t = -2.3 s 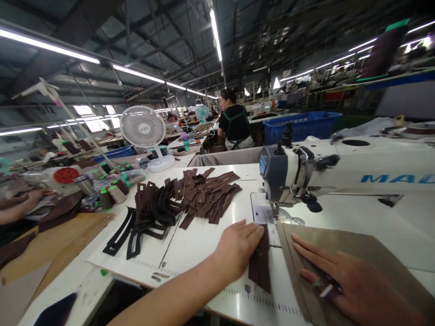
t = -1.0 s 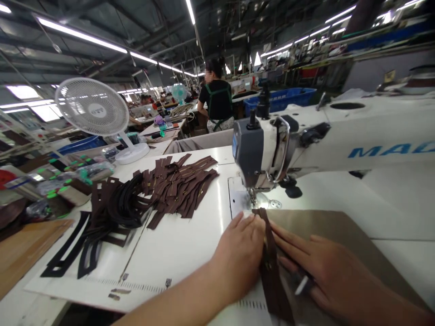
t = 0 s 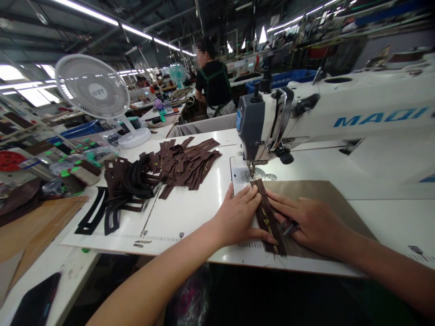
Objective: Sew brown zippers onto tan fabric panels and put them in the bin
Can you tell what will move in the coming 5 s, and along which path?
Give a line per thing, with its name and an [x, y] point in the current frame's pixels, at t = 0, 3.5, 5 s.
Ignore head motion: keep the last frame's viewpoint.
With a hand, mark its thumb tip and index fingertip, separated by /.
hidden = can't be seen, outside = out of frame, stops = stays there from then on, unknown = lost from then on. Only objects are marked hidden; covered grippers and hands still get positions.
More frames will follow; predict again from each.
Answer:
tan fabric panel: [313, 208] [300, 210] [299, 205]
brown slotted zipper trim: hidden [226, 236] [252, 217]
left hand: [276, 245]/[265, 195] [219, 257]/[227, 249] [243, 203]/[245, 195]
right hand: [279, 214]/[263, 200] [269, 224]/[258, 200] [269, 225]/[258, 197]

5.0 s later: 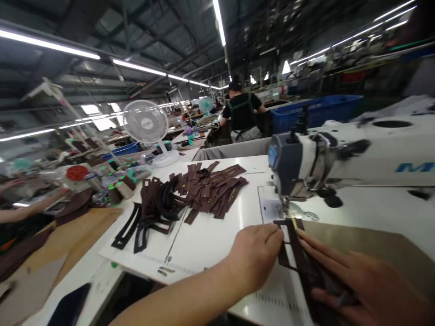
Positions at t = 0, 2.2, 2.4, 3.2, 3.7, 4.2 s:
tan fabric panel: [364, 263] [384, 255] [386, 258] [365, 238] [367, 238] [362, 237]
brown zipper: [314, 267] [305, 242] [309, 250] [303, 237] [304, 237] [302, 233]
brown slotted zipper trim: [294, 264] [302, 241] [305, 249] [300, 237] stops
thread snips: [343, 297] hidden hidden [329, 265] [331, 264] [326, 257]
left hand: [280, 244]/[283, 234] [291, 233]/[301, 228] [292, 237]/[300, 229] [293, 224]/[296, 221] [294, 227]/[296, 224] [288, 224]/[292, 223]
right hand: [319, 281]/[300, 239] [327, 255]/[300, 236] [342, 272]/[307, 240] [318, 261]/[290, 221] [317, 259]/[288, 222] [310, 250]/[288, 218]

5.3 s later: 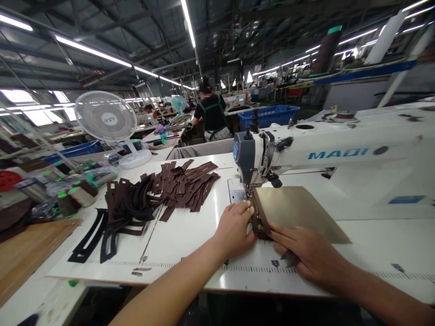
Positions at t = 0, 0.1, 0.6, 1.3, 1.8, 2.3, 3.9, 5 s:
tan fabric panel: [298, 213] [298, 213] [298, 213] [297, 211] [295, 206] [288, 194] [294, 191] [290, 194]
brown zipper: [259, 215] [260, 214] [259, 215] [260, 214] [258, 210] [253, 199] [259, 202] [257, 199]
brown slotted zipper trim: [256, 216] [257, 215] [256, 216] [258, 215] [256, 211] [251, 201] [257, 203] [254, 200]
thread snips: [287, 255] [286, 256] [286, 258] [289, 269] [281, 259] [272, 231] hidden [274, 226]
left hand: [255, 229]/[258, 212] [255, 229]/[257, 211] [254, 231]/[257, 211] [254, 225]/[259, 223] [255, 219]/[258, 217] [246, 209]/[250, 206] [253, 211]/[256, 207] [251, 209]/[256, 208]
right hand: [284, 244]/[261, 231] [286, 246]/[261, 232] [285, 245]/[261, 235] [284, 250]/[264, 236] [281, 240]/[263, 232] [271, 218]/[257, 216] unknown

